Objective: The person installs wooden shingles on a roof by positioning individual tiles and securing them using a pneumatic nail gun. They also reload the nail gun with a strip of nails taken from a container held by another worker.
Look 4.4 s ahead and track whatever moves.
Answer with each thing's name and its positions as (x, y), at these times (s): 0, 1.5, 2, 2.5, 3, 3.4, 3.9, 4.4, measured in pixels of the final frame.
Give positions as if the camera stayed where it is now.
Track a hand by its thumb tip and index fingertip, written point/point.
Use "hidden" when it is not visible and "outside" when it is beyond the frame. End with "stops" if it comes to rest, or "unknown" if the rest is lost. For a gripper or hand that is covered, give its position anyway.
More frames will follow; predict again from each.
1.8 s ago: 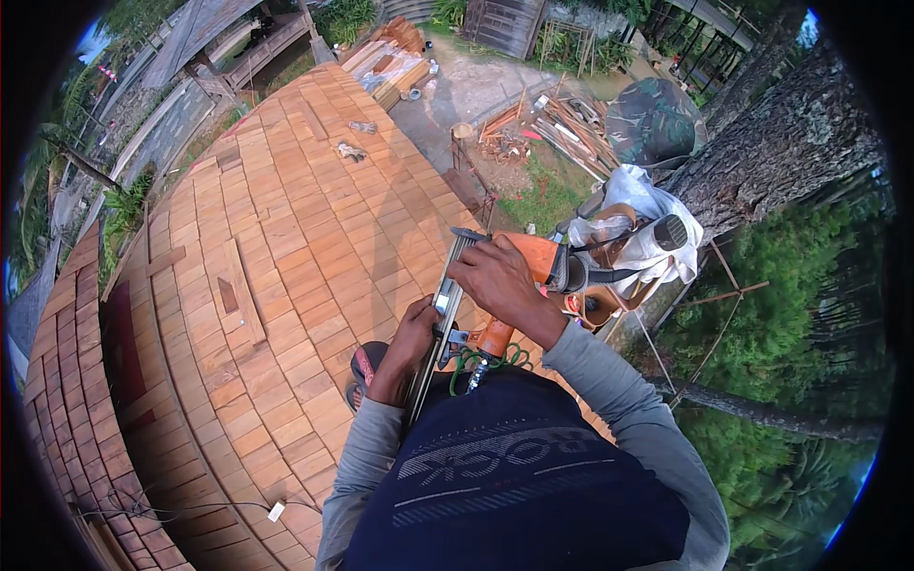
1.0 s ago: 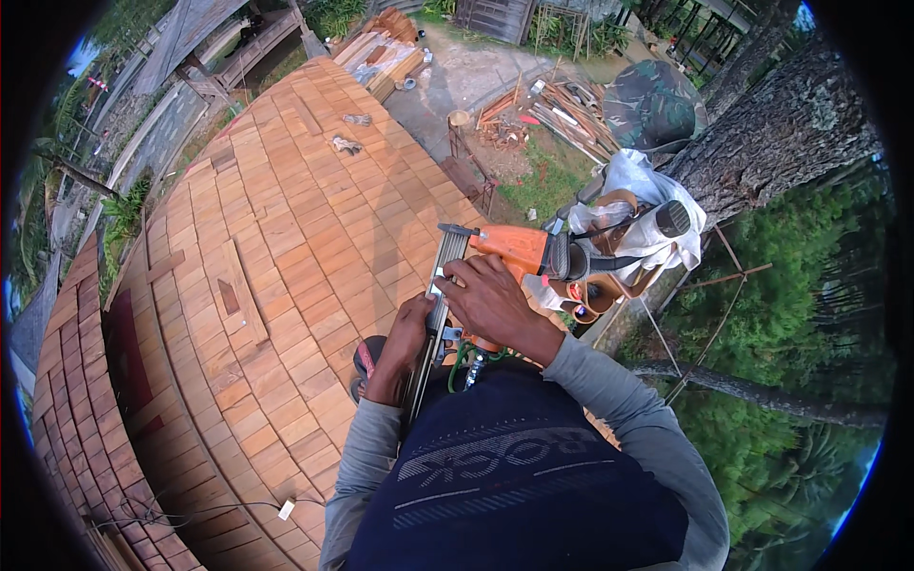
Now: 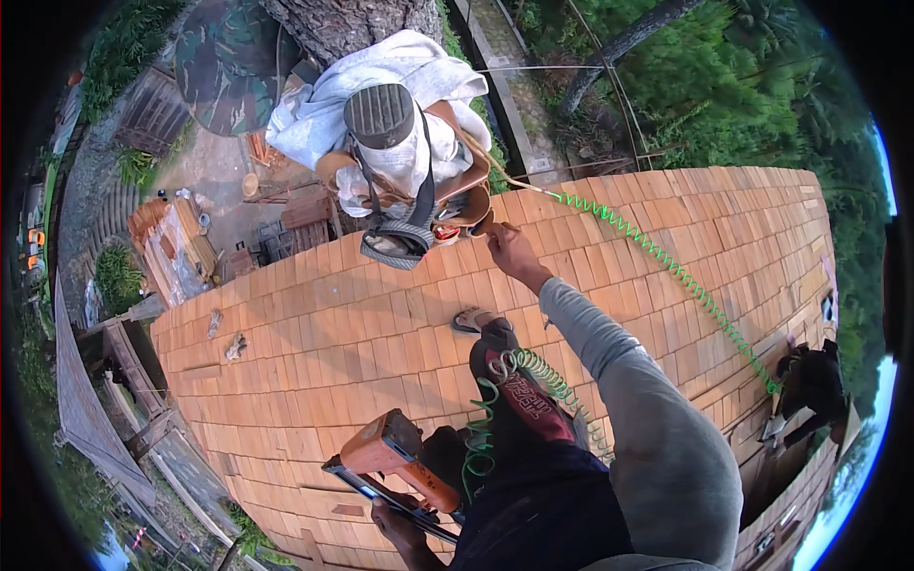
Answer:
orange pneumatic nail gun: (391, 463) (410, 458) (412, 466) (411, 450) (396, 457) (362, 475) (357, 476) (357, 489)
silver strip of nails: hidden (460, 237) (488, 227) (497, 263) (326, 467) (329, 519) (330, 515) hidden
left hand: (369, 501)/(399, 499) (387, 504)/(412, 504) (387, 508)/(412, 510) (389, 498)/(415, 498) (379, 499)/(404, 500) (360, 504)/(383, 499) stops
right hand: (487, 238)/(484, 231) (470, 235)/(467, 230) (480, 207)/(484, 213) (489, 241)/(488, 245) (333, 468)/(323, 460) (340, 519)/(333, 516) (332, 512)/(325, 509) (335, 509)/(327, 508)

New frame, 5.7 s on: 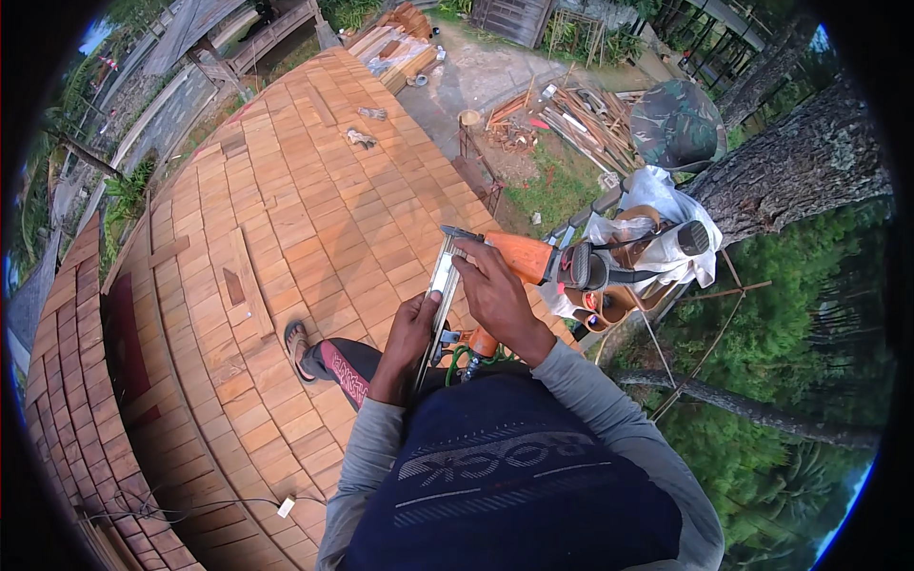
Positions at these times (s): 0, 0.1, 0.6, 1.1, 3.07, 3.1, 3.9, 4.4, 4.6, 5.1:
orange pneumatic nail gun: (488, 285) (487, 285) (497, 289) (499, 282) (415, 317) (426, 317) (459, 273) (455, 266) (453, 274) (430, 306)
left hand: (437, 290)/(445, 311) (437, 290)/(445, 311) (447, 293)/(453, 314) (438, 294)/(448, 312) (392, 326)/(405, 349) (399, 321)/(411, 345) (412, 286)/(424, 315) (405, 287)/(417, 313) (407, 295)/(417, 318) (402, 303)/(409, 331)
right hand: (466, 277)/(457, 261) (474, 281)/(465, 263) (474, 288)/(468, 268) (477, 316)/(471, 290) (610, 303)/(612, 303) (612, 306)/(614, 305) (605, 334)/(610, 331) (618, 317)/(618, 314) (613, 321)/(614, 318) (604, 309)/(611, 304)

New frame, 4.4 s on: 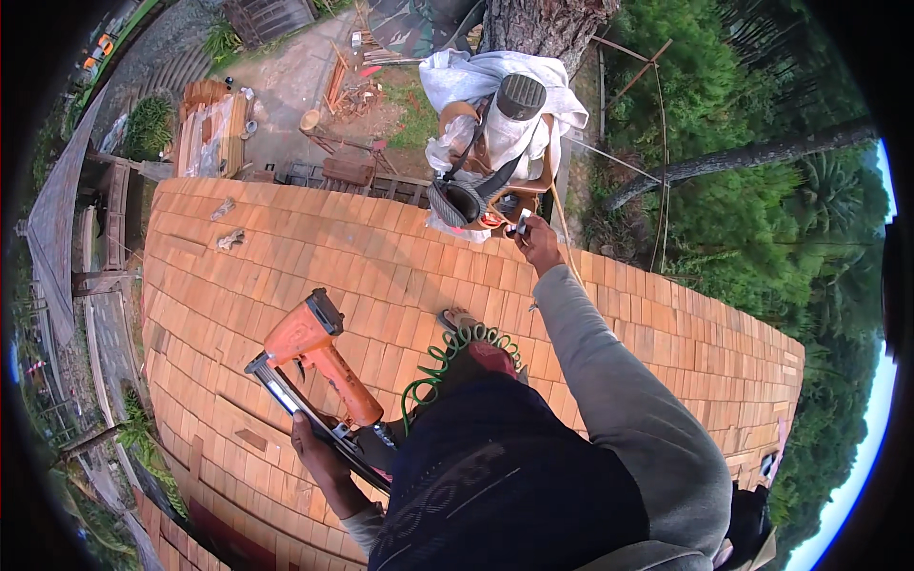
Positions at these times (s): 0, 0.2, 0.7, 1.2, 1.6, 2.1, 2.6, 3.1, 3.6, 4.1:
orange pneumatic nail gun: (313, 357) (318, 363) (337, 385) (339, 406) (341, 387) (351, 381) (328, 339) (302, 374) stops
silver strip of nails: (523, 221) (526, 225) (522, 219) (519, 213) (516, 209) (522, 211) (443, 265) (271, 394) (256, 385) (263, 384)
left hand: (292, 414)/(319, 418) (298, 418)/(323, 421) (310, 413)/(336, 422) (342, 427)/(329, 417) (331, 410)/(339, 415) (325, 410)/(351, 419) (309, 387)/(334, 396) (292, 411)/(315, 414) (297, 407)/(320, 410) (299, 406)/(321, 406)
right hand: (526, 217)/(525, 213) (528, 220)/(527, 216) (514, 211)/(518, 200) (496, 215)/(502, 203) (524, 209)/(525, 206) (520, 209)/(525, 202) (459, 215)/(457, 211) (264, 383)/(262, 381) (254, 383)/(253, 378) (257, 380)/(257, 374)

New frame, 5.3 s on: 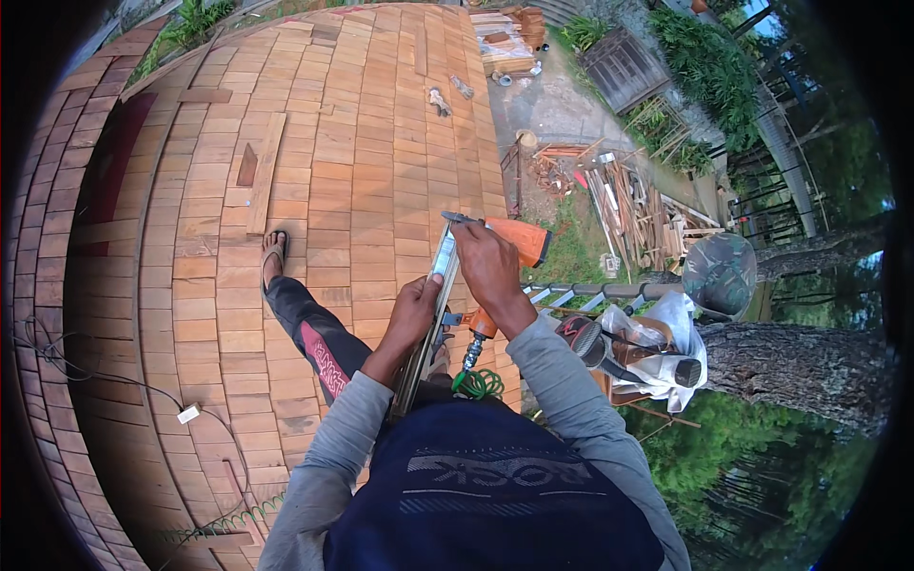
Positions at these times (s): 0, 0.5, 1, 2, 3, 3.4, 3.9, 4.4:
orange pneumatic nail gun: (483, 271) (487, 270) (490, 270) (489, 270) (481, 272) (477, 271) (473, 267) (468, 250)
left hand: (438, 271)/(442, 297) (443, 272)/(447, 296) (447, 273)/(451, 296) (445, 272)/(450, 294) (439, 276)/(444, 297) (430, 274)/(436, 297) (427, 271)/(434, 294) (418, 259)/(425, 280)
right hand: (462, 241)/(459, 232) (465, 244)/(466, 236) (470, 247)/(468, 235) (470, 247)/(467, 235) (458, 255)/(457, 235) (475, 246)/(465, 226) (467, 249)/(450, 229) (482, 251)/(487, 214)

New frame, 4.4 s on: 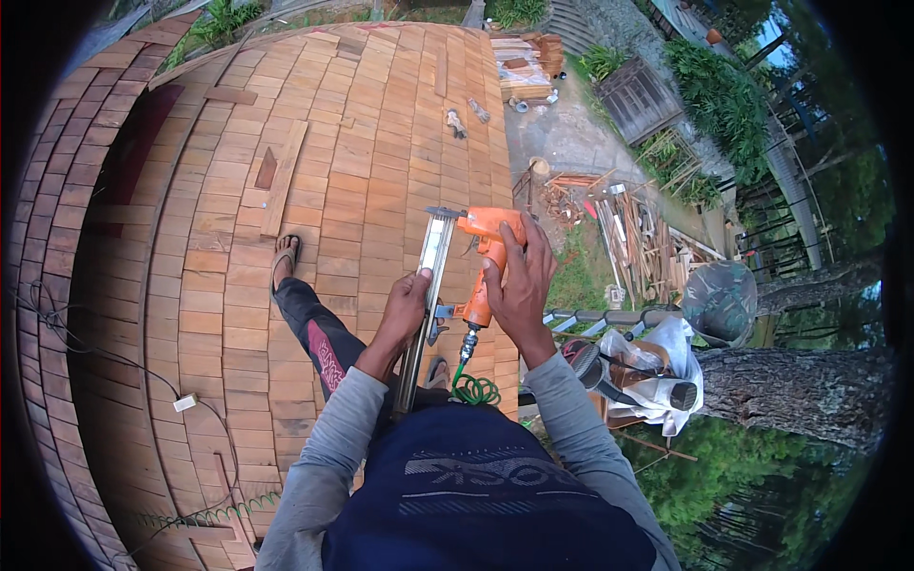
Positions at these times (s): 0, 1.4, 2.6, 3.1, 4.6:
orange pneumatic nail gun: (474, 260) (486, 237) (480, 256) (480, 269) (489, 278)
left hand: (426, 266)/(432, 287) (440, 255)/(453, 275) (431, 289)/(449, 300) (437, 318)/(449, 310) (440, 324)/(439, 344)
right hand: (486, 261)/(493, 226) (501, 242)/(536, 221) (495, 264)/(527, 242) (495, 280)/(527, 255) (504, 293)/(500, 290)

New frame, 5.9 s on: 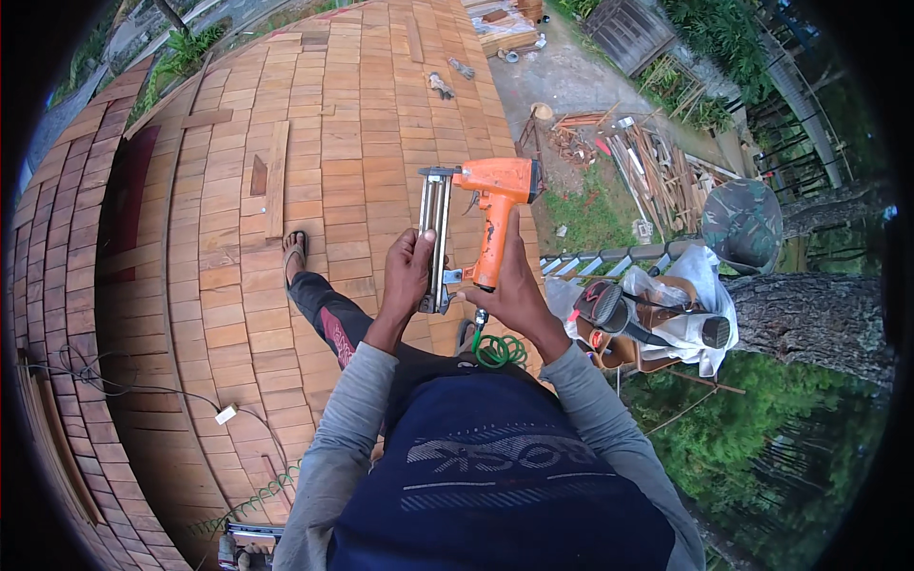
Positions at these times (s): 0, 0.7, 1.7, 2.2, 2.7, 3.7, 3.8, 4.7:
orange pneumatic nail gun: (480, 214) (502, 225) (449, 188) (327, 139) (265, 96) (187, 173) (190, 176) (181, 176)
left hand: (431, 230)/(435, 248) (457, 228)/(436, 251) (226, 341)/(261, 259) (91, 293)/(101, 256) (110, 233)/(122, 227) (139, 254)/(129, 272) (138, 253)/(125, 271) (121, 257)/(109, 276)
right hand: (468, 284)/(500, 216) (469, 300)/(485, 270) (458, 213)/(463, 187) (342, 150)/(345, 125) (276, 108)/(273, 89) (195, 172)/(189, 162) (197, 175)/(192, 166) (187, 179)/(180, 170)

